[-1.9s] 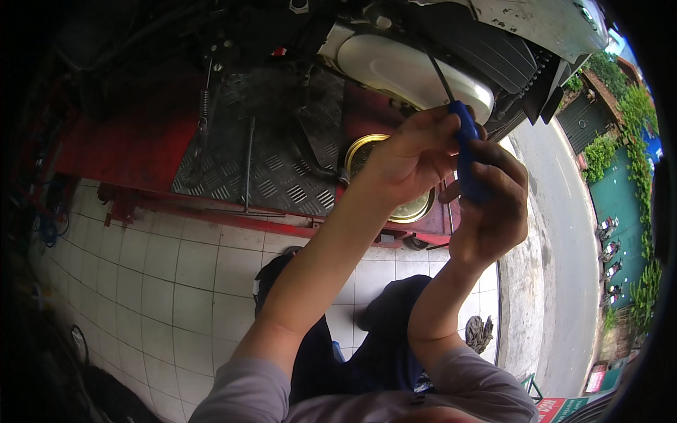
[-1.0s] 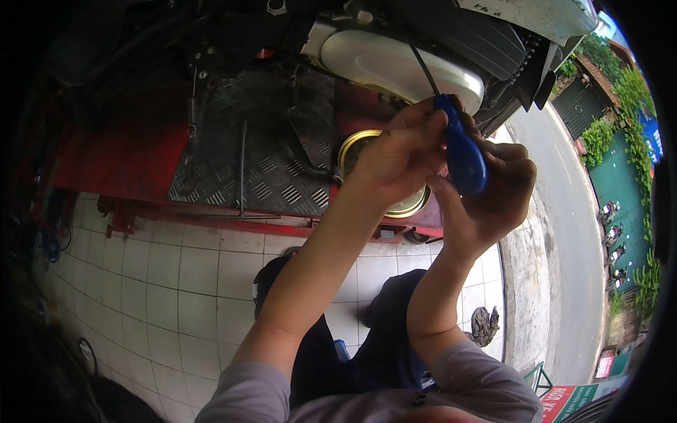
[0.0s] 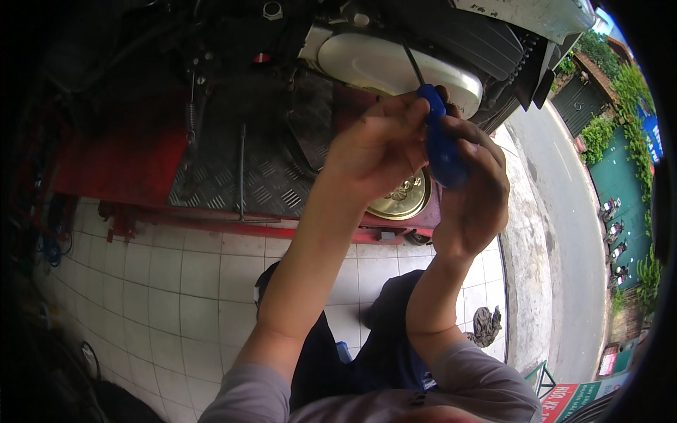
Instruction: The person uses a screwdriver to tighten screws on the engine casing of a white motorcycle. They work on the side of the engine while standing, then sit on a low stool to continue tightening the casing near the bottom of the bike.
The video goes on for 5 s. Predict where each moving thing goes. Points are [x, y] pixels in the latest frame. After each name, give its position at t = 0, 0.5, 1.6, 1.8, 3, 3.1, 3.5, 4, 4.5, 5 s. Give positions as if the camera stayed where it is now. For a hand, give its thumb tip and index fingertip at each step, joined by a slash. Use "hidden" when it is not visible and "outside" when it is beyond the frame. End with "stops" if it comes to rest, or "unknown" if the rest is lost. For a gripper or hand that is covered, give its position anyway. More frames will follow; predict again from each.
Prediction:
blue-handled screwdriver: [431, 100] [432, 100] [519, 153] [496, 173] stops
left hand: [406, 110]/[441, 100] [421, 91]/[445, 107] [410, 158]/[405, 154] [400, 176]/[398, 169] [407, 156]/[411, 150] [407, 155]/[412, 150] [408, 156]/[412, 152] [406, 161]/[411, 157] stops
right hand: [439, 181]/[461, 141] [427, 178]/[476, 149] [555, 172]/[549, 160] [521, 155]/[516, 155] [542, 177]/[534, 171] [542, 177]/[533, 172] [545, 178]/[534, 174] [543, 176]/[534, 174] [542, 178]/[535, 176] [538, 173]/[530, 169]

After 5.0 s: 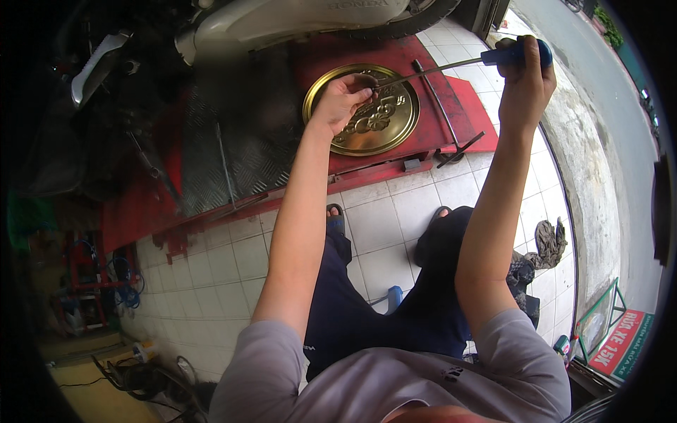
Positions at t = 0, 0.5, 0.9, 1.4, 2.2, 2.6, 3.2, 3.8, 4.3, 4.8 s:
blue-handled screwdriver: [478, 59] [527, 135] [460, 78] [434, 26] outside outside [403, 14] [408, 10] [405, 5] [407, 2]
small dark screw: [376, 89] outside outside outside hidden hidden hidden hidden hidden hidden
left hand: [370, 91]/[372, 80] [318, 2]/outside outside outside outside outside outside [400, 14]/[423, 1] [408, 18]/[439, 10] [415, 13]/[445, 13]
right hand: [530, 41]/[519, 40] [561, 265]/[568, 228] [491, 187]/[488, 150] [469, 91]/[458, 63] [475, 33]/outside [435, 37]/outside [459, 114]/[440, 56] [428, 107]/[473, 37] [452, 95]/[474, 44] [445, 89]/[483, 30]

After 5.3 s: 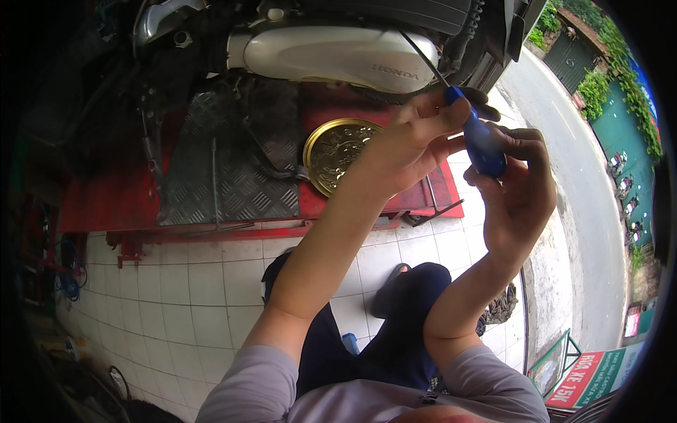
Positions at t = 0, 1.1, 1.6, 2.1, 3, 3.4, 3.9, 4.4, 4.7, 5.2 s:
left hand: [461, 104]/[479, 104] [447, 94]/[468, 99] [445, 107]/[462, 104] [450, 93]/[469, 103] [442, 97]/[466, 99] [458, 99]/[476, 105] [452, 96]/[473, 102] [451, 91]/[470, 104] [451, 82]/[471, 93] [453, 94]/[472, 101]
right hand: [467, 171]/[496, 142] [464, 160]/[482, 157] [485, 152]/[497, 141] [482, 146]/[501, 146] [465, 148]/[498, 141] [511, 147]/[516, 152] [492, 152]/[512, 129] [485, 144]/[506, 133] [479, 150]/[500, 127] [467, 161]/[493, 127]

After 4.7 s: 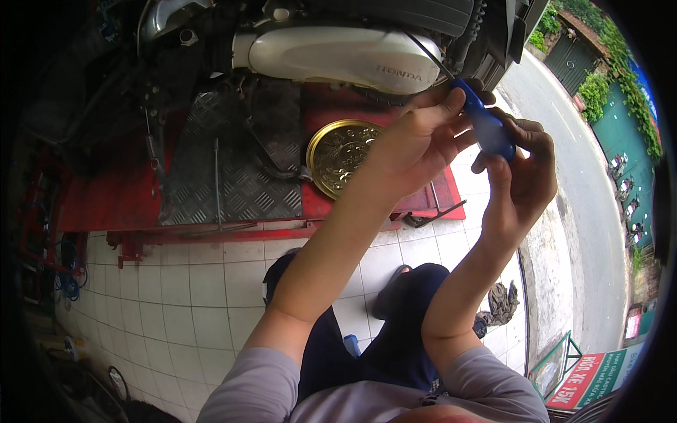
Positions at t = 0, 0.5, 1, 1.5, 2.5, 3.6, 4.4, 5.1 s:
blue-handled screwdriver: [461, 89] [460, 93] [465, 91] [461, 94] [456, 89] [446, 95] [456, 136] [392, 183]
left hand: [456, 82]/[476, 94] [458, 94]/[476, 101] [454, 102]/[475, 100] [449, 91]/[468, 101] [445, 85]/[470, 89] [437, 84]/[460, 95] [472, 121]/[477, 132] [394, 198]/[385, 192]
right hand: [485, 148]/[505, 126] [473, 159]/[498, 126] [483, 155]/[508, 123] [481, 156]/[509, 121] [478, 153]/[496, 126] [435, 162]/[475, 119] [526, 142]/[523, 127] [407, 181]/[410, 181]

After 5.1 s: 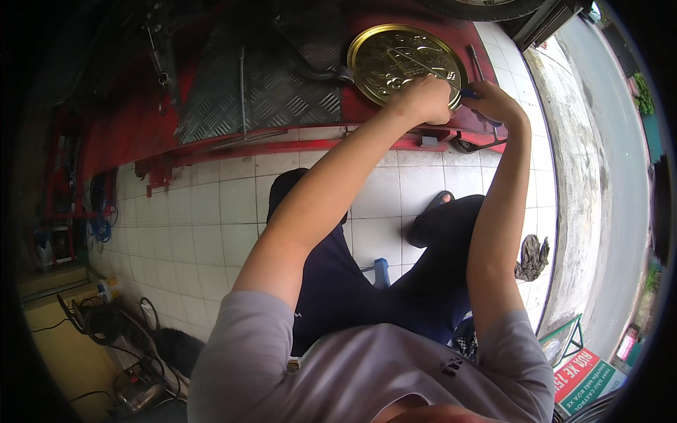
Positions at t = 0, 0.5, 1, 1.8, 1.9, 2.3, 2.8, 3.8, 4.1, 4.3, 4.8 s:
blue-handled screwdriver: [457, 89] [468, 80] [462, 93] [482, 87] [494, 82] [509, 128] stops
T-handle socket wrench: [481, 82] [481, 82] [481, 82] [481, 82] [481, 82] [505, 96] [515, 105] [477, 141] [571, 296] [539, 335] [473, 361]
left hand: [448, 114]/[437, 106] [441, 133]/[429, 120] [440, 132]/[430, 116] [439, 129]/[424, 116] [434, 125]/[421, 115] [421, 119]/[406, 112] [418, 120]/[403, 113] [345, 130]/[337, 128] [306, 187]/[303, 180] [239, 248]/[239, 245] [274, 252]/[267, 258]
right hand: [463, 99]/[466, 99] [467, 84]/[466, 76] [466, 99]/[463, 95] [475, 89]/[475, 85] [483, 90]/[483, 86] [473, 104]/[478, 99] [490, 109]/[493, 104] [459, 112]/[466, 123] [538, 146]/[531, 153] [528, 246]/[532, 259] [473, 276]/[477, 291]

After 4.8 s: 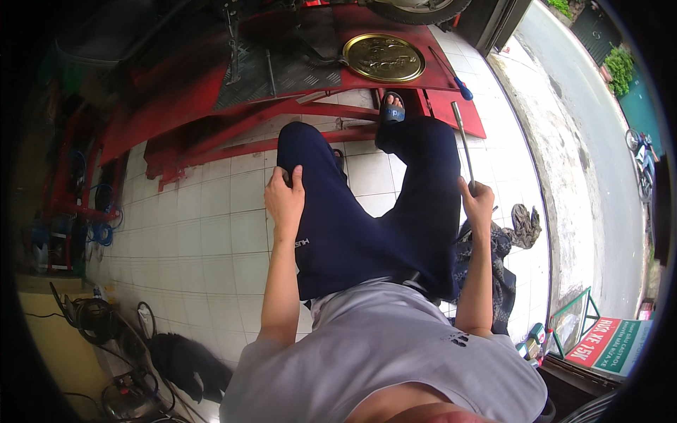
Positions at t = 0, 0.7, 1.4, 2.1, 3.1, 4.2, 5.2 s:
T-handle socket wrench: [469, 167] [452, 253] [490, 211] outside [277, 2] [296, 11] [289, 13]
left hand: [296, 166]/[288, 179] [336, 278]/[326, 281] [327, 246]/[314, 242] [389, 91]/[394, 80] [335, 67]/[329, 78] [278, 41]/[291, 43] [271, 42]/[249, 47]
right hand: [459, 179]/[468, 199] [443, 258]/[450, 265] [469, 239]/[472, 240] [379, 27]/[371, 43] [320, 20]/[316, 35] [287, 17]/[284, 31] [282, 17]/[277, 31]

